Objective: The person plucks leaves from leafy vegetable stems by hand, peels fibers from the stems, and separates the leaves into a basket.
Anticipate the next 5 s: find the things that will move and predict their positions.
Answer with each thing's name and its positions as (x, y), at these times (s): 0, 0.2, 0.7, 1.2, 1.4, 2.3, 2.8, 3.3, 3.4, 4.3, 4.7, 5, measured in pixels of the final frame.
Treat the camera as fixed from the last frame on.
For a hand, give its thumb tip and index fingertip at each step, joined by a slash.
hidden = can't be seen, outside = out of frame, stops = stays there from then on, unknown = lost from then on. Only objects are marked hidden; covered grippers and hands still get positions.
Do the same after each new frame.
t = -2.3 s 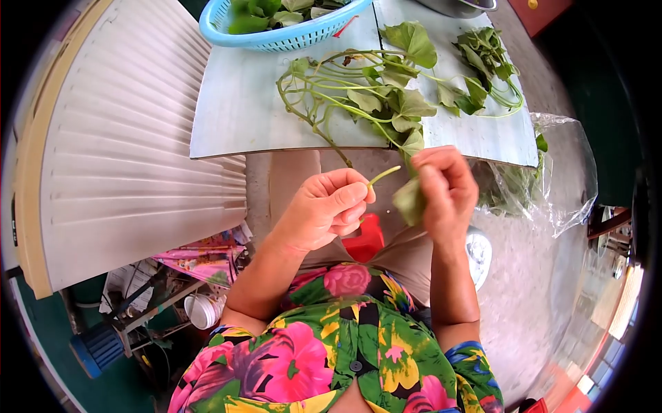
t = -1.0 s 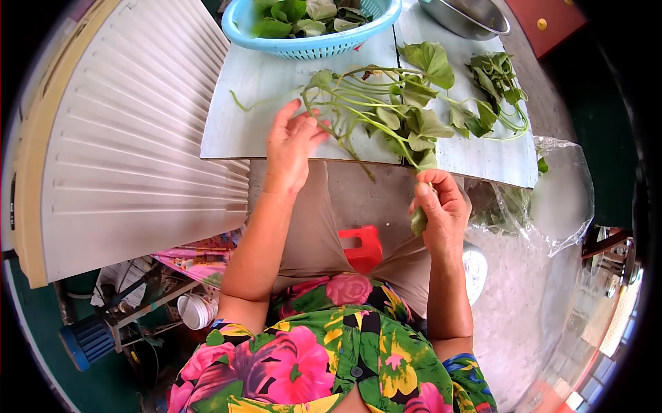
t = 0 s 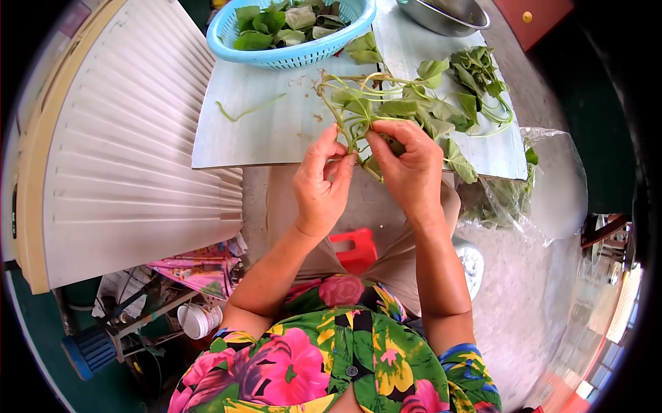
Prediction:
long leafy vine: (381, 112) (377, 113) (388, 109) (377, 114) (375, 116) (360, 121) (357, 118) (355, 116) (355, 115) (351, 110) (349, 114) (347, 116)
handful of plucked green leaves: (394, 150) (391, 171) (393, 175) (396, 180) (392, 188) (431, 177) (416, 192) (405, 203) (403, 202) (406, 153) (417, 173) (394, 200)
left hand: (349, 156)/(333, 127) (347, 154)/(328, 125) (352, 166)/(347, 138) (333, 139)/(316, 113) (328, 137)/(312, 114) (295, 128)/(284, 111) (302, 147)/(300, 137) (372, 175)/(380, 174) (369, 174)/(377, 174) (357, 182)/(366, 181) (343, 174)/(353, 172) (344, 170)/(356, 160)
right hand: (373, 137)/(378, 127) (383, 138)/(385, 133) (391, 138)/(392, 139) (398, 140)/(397, 141) (394, 156)/(396, 155) (424, 171)/(428, 158) (410, 188)/(413, 182) (394, 199)/(395, 193) (389, 199)/(391, 194) (400, 149)/(400, 142) (400, 160)/(402, 154) (375, 196)/(378, 190)

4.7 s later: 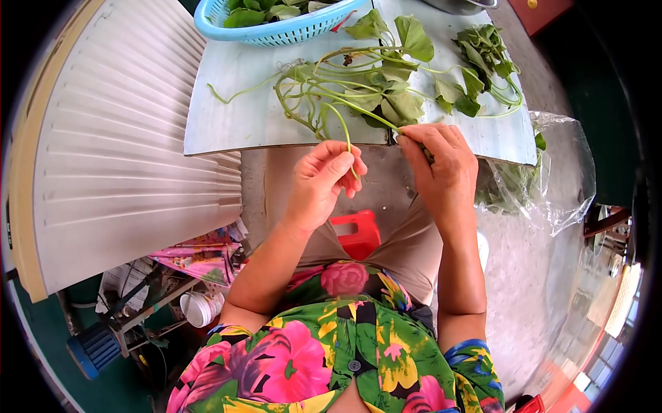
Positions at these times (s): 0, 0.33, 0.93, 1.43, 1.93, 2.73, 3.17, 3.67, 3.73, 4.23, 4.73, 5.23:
long leafy vine: (350, 90) (348, 92) (340, 87) (335, 82) (321, 77) (326, 75) (318, 74) (316, 86) (318, 87) (318, 92) (313, 88) (307, 96)
handful of plucked green leaves: (426, 155) (400, 184) (367, 207) (369, 205) (411, 189) outside outside outside outside hidden hidden hidden
handful of plucked green leaves: hidden hidden hidden hidden hidden hidden hidden (285, 51) (289, 50) (306, 51) (316, 41) (308, 67)
left hand: (344, 156)/(355, 153) (346, 152)/(358, 140) (324, 149)/(344, 149) (326, 146)/(347, 150) (301, 143)/(311, 141) (270, 57)/(274, 52) (271, 60)/(277, 51) (279, 62)/(284, 51) (278, 63)/(281, 51) (286, 68)/(287, 62) (277, 65)/(280, 62) (274, 82)/(276, 75)
right hand: (408, 141)/(411, 134) (380, 180)/(383, 174) (365, 194)/(365, 186) (363, 192)/(361, 186) (419, 168)/(411, 163) outside outside (280, 63)/(276, 46) (285, 62)/(283, 48) (296, 56)/(295, 53) (306, 51)/(300, 46) (302, 72)/(301, 69)

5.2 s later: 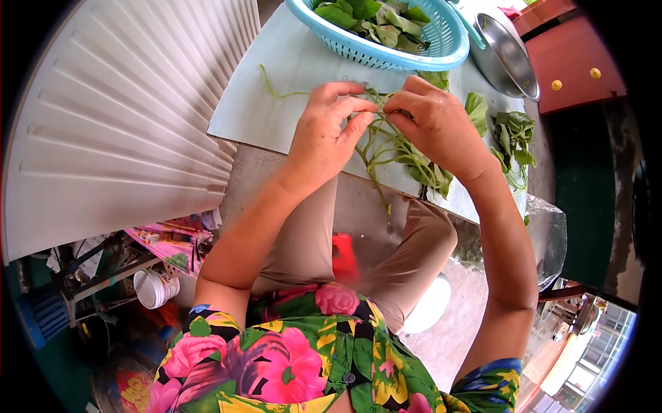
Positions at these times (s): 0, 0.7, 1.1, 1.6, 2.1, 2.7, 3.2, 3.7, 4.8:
long leafy vine: (393, 142) (416, 138) (430, 139) (435, 144) (450, 153) (453, 144) (454, 146) (435, 138) (437, 145)
handful of plucked green leaves: (405, 115) (449, 104) (444, 185) (404, 195) (478, 202) (450, 195) (443, 199) (459, 172) (464, 177)
left hand: (368, 113)/(371, 105) (378, 122)/(380, 118) (377, 124)/(384, 119) (403, 142)/(412, 133) (419, 146)/(429, 141) (434, 170)/(446, 167) (432, 167)/(440, 168) (407, 176)/(416, 176) (416, 141)/(421, 135)
right hand: (398, 117)/(397, 113) (434, 108)/(429, 107) (434, 182)/(434, 172) (400, 197)/(403, 193) (462, 183)/(474, 171) (446, 185)/(451, 183) (456, 181)/(454, 181) (447, 158)/(441, 153) (458, 169)/(459, 165)

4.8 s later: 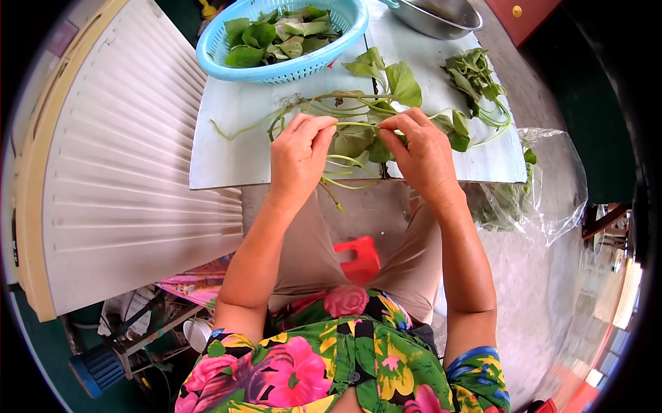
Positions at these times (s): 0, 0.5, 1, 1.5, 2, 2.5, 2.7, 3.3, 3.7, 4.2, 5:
long leafy vine: (354, 122) (356, 122) (350, 125) (349, 121) (347, 123) (344, 115) (347, 114) (352, 115) (350, 111) (364, 107) (388, 105)
handful of plucked green leaves: (399, 138) (399, 141) (396, 149) (371, 165) (377, 161) (361, 142) (364, 143) (376, 155) (399, 147) (381, 143) (427, 156)
left hand: (331, 128)/(331, 120) (331, 132)/(331, 126) (316, 129)/(314, 124) (312, 125)/(311, 120) (313, 128)/(309, 122) (317, 131)/(316, 121) (331, 136)/(334, 126) (324, 122)/(323, 119) (309, 92)/(309, 91) (325, 96)/(324, 92) (394, 135)/(411, 121)
right hand: (388, 134)/(389, 129) (388, 136)/(391, 131) (395, 126)/(390, 125) (355, 169)/(353, 165) (370, 140)/(369, 144) (351, 142)/(352, 134) (352, 143)/(355, 134) (375, 133)/(376, 133) (426, 138)/(425, 137) (389, 137)/(399, 134) (425, 148)/(430, 141)

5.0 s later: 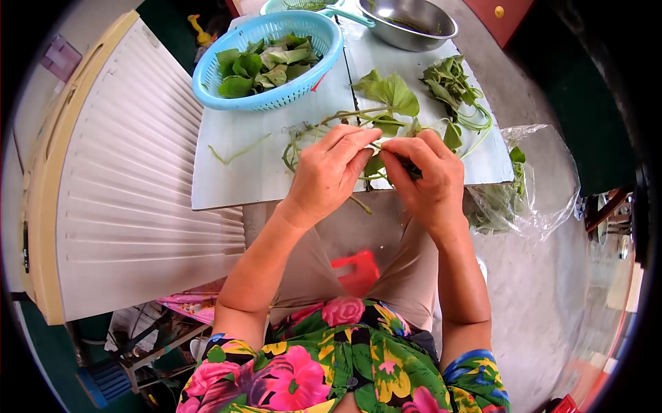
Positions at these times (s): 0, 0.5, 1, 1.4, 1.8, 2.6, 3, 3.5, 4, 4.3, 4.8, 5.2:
long leafy vine: (357, 122) (343, 131) (332, 131) (331, 137) (333, 131) (308, 132) (333, 138) (356, 137) (364, 133) (375, 95) (380, 100) (361, 103)
handful of plucked green leaves: (405, 165) (392, 159) (386, 162) (395, 99) (351, 19) (282, 56) (282, 56) hidden hidden hidden hidden hidden
left hand: (363, 148)/(375, 134) (351, 147)/(350, 141) (340, 153)/(343, 147) (335, 153)/(334, 147) (311, 154)/(315, 149) (317, 161)/(317, 156) (315, 171)/(317, 163) (314, 109)/(318, 98) (365, 110)/(364, 102) (346, 61)/(355, 55) (338, 48)/(345, 46) (331, 59)/(336, 53)
right hand: (391, 157)/(393, 149) (369, 148)/(371, 143) (361, 157)/(363, 150) (395, 71)/(392, 77) outside/(342, 1) (287, 9)/(289, 16) (394, 25)/(390, 40) (405, 167)/(407, 165) (405, 165)/(412, 175) (407, 169)/(415, 177) (406, 170)/(413, 179) (411, 166)/(414, 158)

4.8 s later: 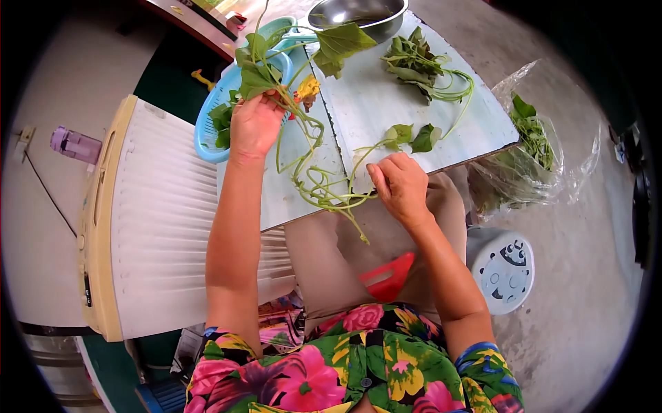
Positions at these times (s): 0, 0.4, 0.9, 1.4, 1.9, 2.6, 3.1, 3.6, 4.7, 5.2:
long leafy vine: (305, 119) (289, 129) (256, 155) (210, 182) (225, 185) (289, 159) (286, 163) (275, 157) (258, 159) (260, 160)
wilted pale green leaf: (398, 135) (398, 135) (369, 151) (330, 156) (339, 203) (365, 257) stops
plucked green leaves: hidden hidden hidden hidden hidden hidden hidden (348, 94) (367, 102) (380, 110)
left hand: (259, 90)/(266, 85) (258, 102)/(262, 94) (214, 130)/(218, 122) (173, 166)/(179, 161) (187, 166)/(194, 157) (274, 134)/(279, 127) (277, 127)/(284, 122) (260, 123)/(261, 115) (224, 122)/(226, 112) (226, 125)/(228, 111)
right hand: (372, 168)/(382, 175) (378, 163)/(378, 154) (376, 138)/(376, 139) (355, 141)/(349, 144) (342, 174)/(339, 176) (343, 152)/(337, 142) (313, 157)/(309, 155) (342, 162)/(344, 162) (374, 92)/(373, 95) (354, 118)/(346, 104)

